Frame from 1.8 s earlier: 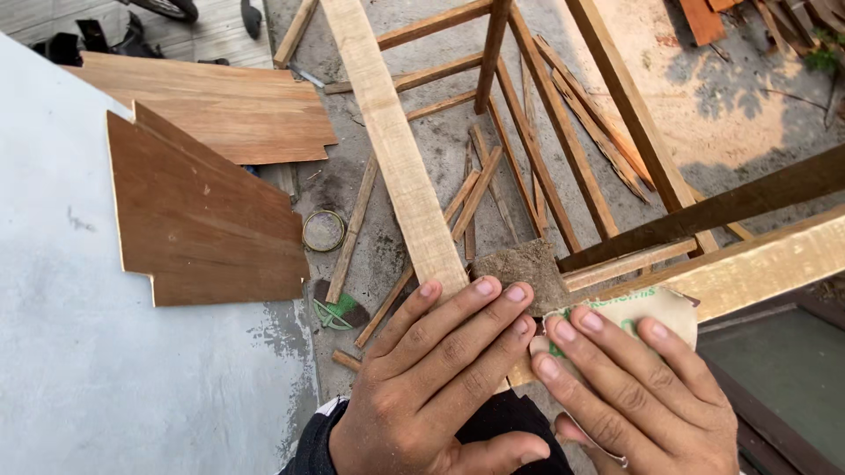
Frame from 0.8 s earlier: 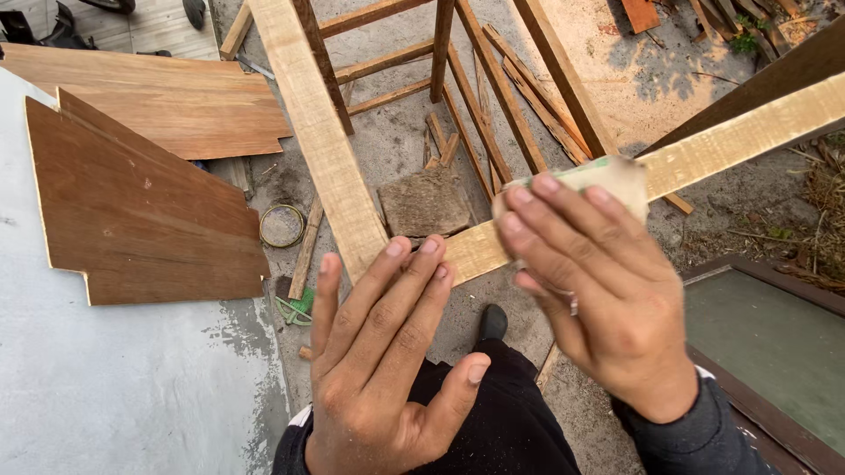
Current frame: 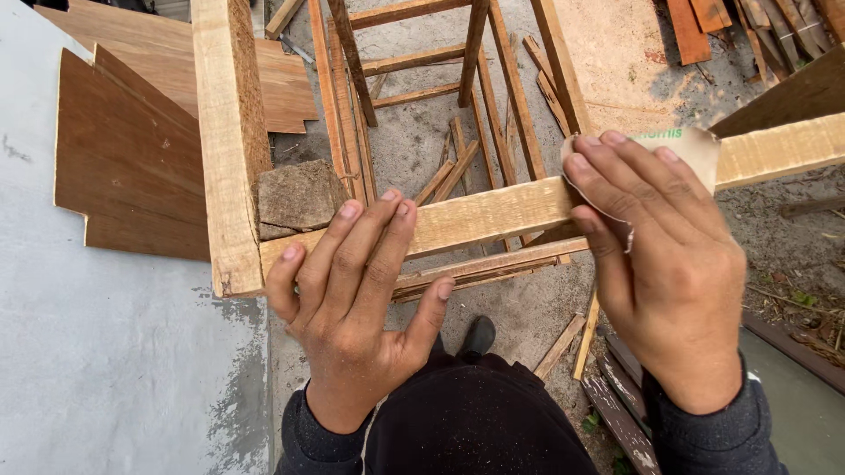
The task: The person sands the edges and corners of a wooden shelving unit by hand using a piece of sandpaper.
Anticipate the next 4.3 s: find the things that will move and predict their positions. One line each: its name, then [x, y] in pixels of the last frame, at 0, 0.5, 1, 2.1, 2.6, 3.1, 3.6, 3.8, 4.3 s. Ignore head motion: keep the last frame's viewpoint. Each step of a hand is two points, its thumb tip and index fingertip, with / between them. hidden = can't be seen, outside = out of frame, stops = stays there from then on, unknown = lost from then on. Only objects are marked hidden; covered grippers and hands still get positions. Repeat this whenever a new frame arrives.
piece of sandpaper with green-printed beige backing: [640, 174] [573, 169] [546, 175] [677, 172] [673, 163] [720, 115] [753, 70] [659, 108] [694, 94]
left hand: [448, 276]/[408, 218] [449, 273]/[410, 212] [499, 302]/[440, 201] [623, 271]/[559, 162] [626, 243]/[568, 162] [594, 228]/[541, 169] [574, 269]/[524, 193] [584, 267]/[543, 183] [575, 246]/[538, 189]
right hand: [546, 216]/[539, 168] [527, 206]/[520, 156] [506, 230]/[491, 178] [622, 231]/[606, 178] [632, 227]/[618, 173] [664, 162]/[645, 120] [716, 93]/[685, 74] [641, 137]/[629, 110] [672, 143]/[654, 114]

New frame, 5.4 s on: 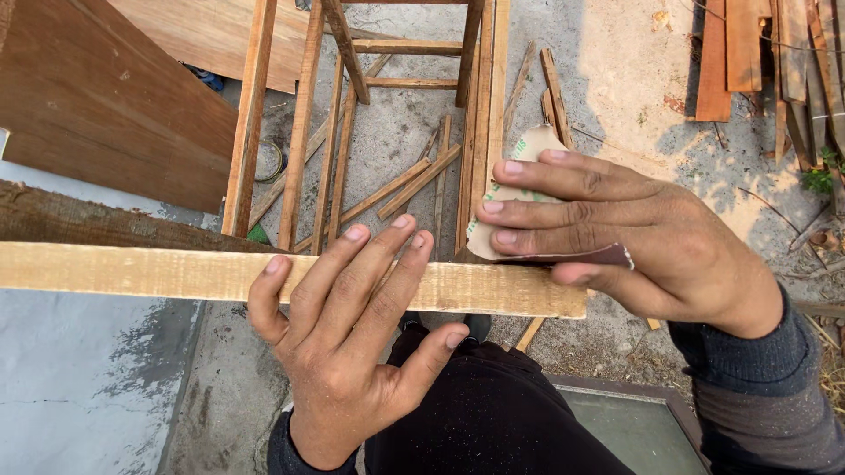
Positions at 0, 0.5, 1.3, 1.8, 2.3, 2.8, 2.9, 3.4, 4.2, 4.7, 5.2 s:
piece of sandpaper with green-printed beige backing: [535, 207] [569, 234] [546, 285] [461, 275] [478, 301] [522, 305] [475, 288] [343, 261] [71, 231] [107, 233] [181, 290]
left hand: [467, 324]/[425, 250] [488, 335]/[448, 263] [266, 337]/[293, 250] [225, 321]/[268, 244] [256, 331]/[286, 255] [232, 335]/[257, 257] [211, 327]/[233, 247] [83, 321]/[113, 234] outside/[29, 222] [66, 295]/[82, 243] [49, 314]/[97, 268]
right hand: [554, 280]/[507, 242] [606, 315]/[549, 280] [484, 325]/[488, 270] [415, 290]/[425, 233] [422, 305]/[443, 247] [457, 318]/[471, 256] [416, 324]/[435, 260] [303, 297]/[336, 241] [24, 258]/[69, 198] [27, 284]/[51, 211] [149, 297]/[177, 249]

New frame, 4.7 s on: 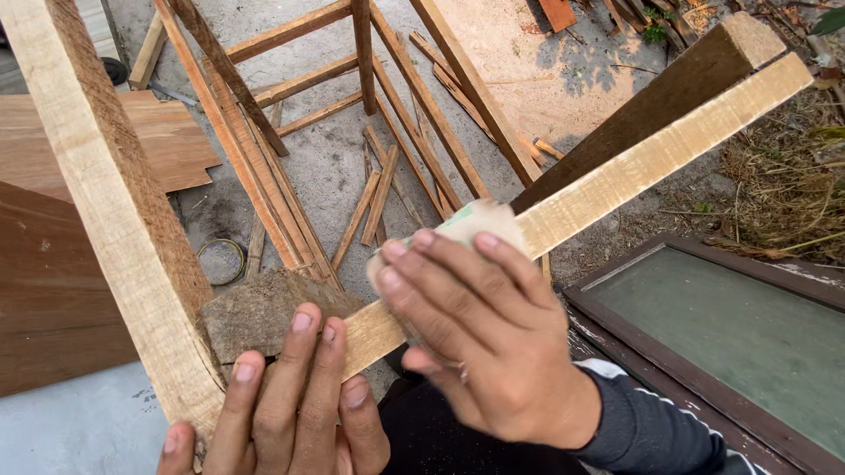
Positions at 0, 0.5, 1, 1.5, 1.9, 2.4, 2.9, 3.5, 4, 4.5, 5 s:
piece of sandpaper with green-printed beige backing: [456, 257] [576, 248] [584, 272] [547, 276] [493, 296] [540, 282] [358, 330] [444, 298] [512, 350] [333, 360] [341, 366]
left hand: [348, 391]/[323, 338] [396, 389]/[388, 333] [420, 388]/[412, 332] [438, 392]/[409, 338] [406, 407]/[394, 349] [381, 390]/[383, 355] [284, 437]/[286, 323] [160, 410]/[313, 291] [165, 328]/[290, 244] [162, 307]/[276, 247] [178, 312]/[287, 265]
right hand: [402, 352]/[389, 271] [535, 281]/[519, 235] [542, 327]/[523, 272] [500, 353]/[473, 293] [452, 356]/[430, 296] [496, 325]/[494, 262] [327, 381]/[319, 317] [403, 357]/[408, 297] [487, 375]/[473, 340] [260, 384]/[311, 323] [259, 390]/[299, 326]

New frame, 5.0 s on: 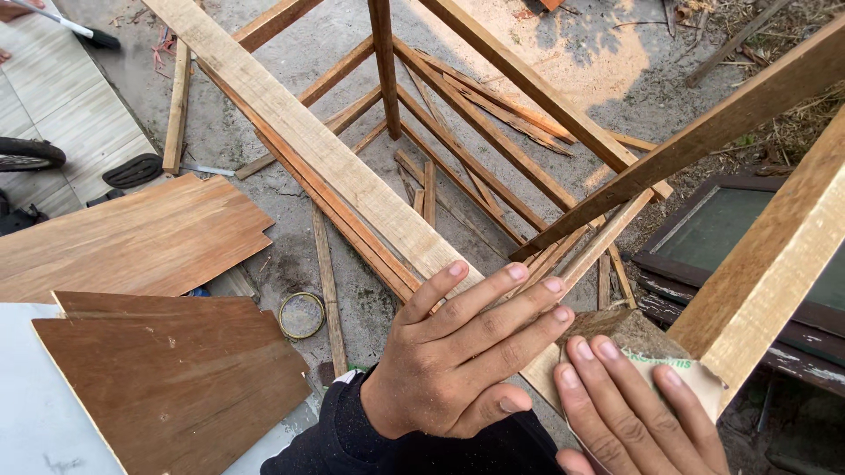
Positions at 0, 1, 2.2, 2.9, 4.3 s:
piece of sandpaper with green-printed beige backing: [643, 396] [540, 391] [586, 454] [534, 401] [518, 414]
left hand: [526, 398]/[563, 314] [411, 293]/[463, 262] [396, 287]/[448, 263] [405, 300]/[458, 271] [387, 286]/[438, 255]
right hand: [559, 445]/[563, 369] [469, 377]/[511, 323] [516, 423]/[594, 419] [510, 404]/[547, 389] [490, 388]/[510, 384]

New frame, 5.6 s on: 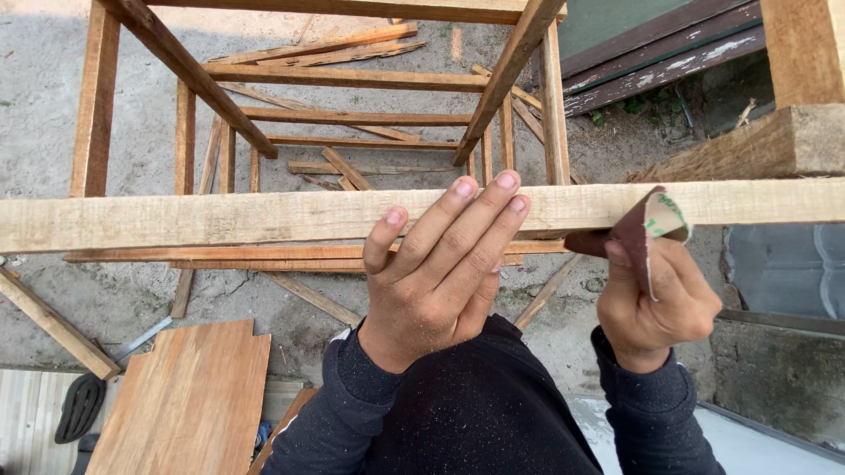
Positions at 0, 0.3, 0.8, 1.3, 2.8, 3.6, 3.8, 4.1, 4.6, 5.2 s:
piece of sandpaper with green-printed beige backing: [640, 232] [564, 231] [600, 239] [574, 203] [583, 242] [454, 248] [506, 246] [491, 258] [526, 257] [511, 240]
left hand: [492, 252]/[519, 201] [491, 253]/[521, 204] [521, 239]/[544, 195] [525, 249]/[526, 188] [467, 266]/[453, 213] [400, 274]/[405, 217] [357, 262]/[366, 205] [345, 241]/[361, 192] [343, 255]/[364, 208] [356, 248]/[371, 204]
right hand: [614, 232]/[623, 227] [552, 241]/[565, 232] [592, 244]/[608, 233] [563, 223]/[566, 202] [542, 252]/[563, 234] [445, 271]/[447, 239] [474, 252]/[481, 229] [464, 266]/[476, 245] [490, 263]/[500, 241] [485, 251]/[499, 234]

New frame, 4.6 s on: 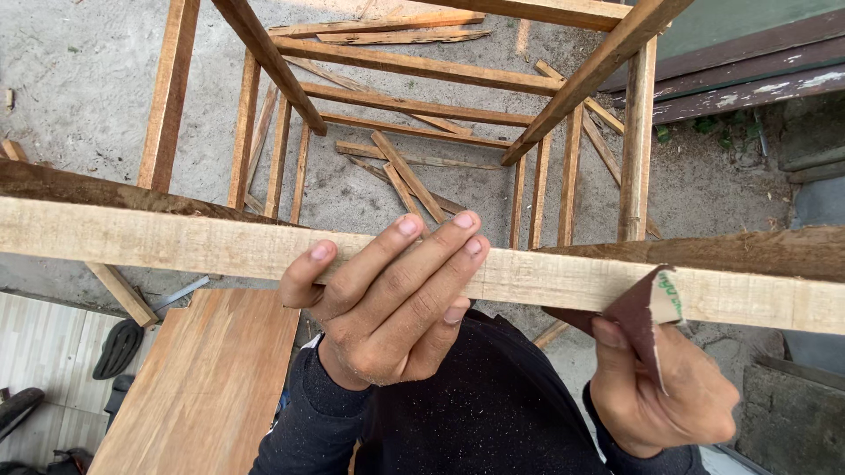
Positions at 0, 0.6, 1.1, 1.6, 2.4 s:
piece of sandpaper with green-printed beige backing: [636, 310] [620, 289] [561, 280] [508, 285] [451, 273]
left hand: [465, 299]/[482, 244] [476, 292]/[494, 244] [445, 316]/[478, 261] [361, 269]/[379, 218] [353, 280]/[377, 232]
right hand: [589, 307]/[610, 289] [585, 293]/[610, 281] [533, 289]/[551, 266] [489, 286]/[510, 276] [443, 292]/[462, 272]

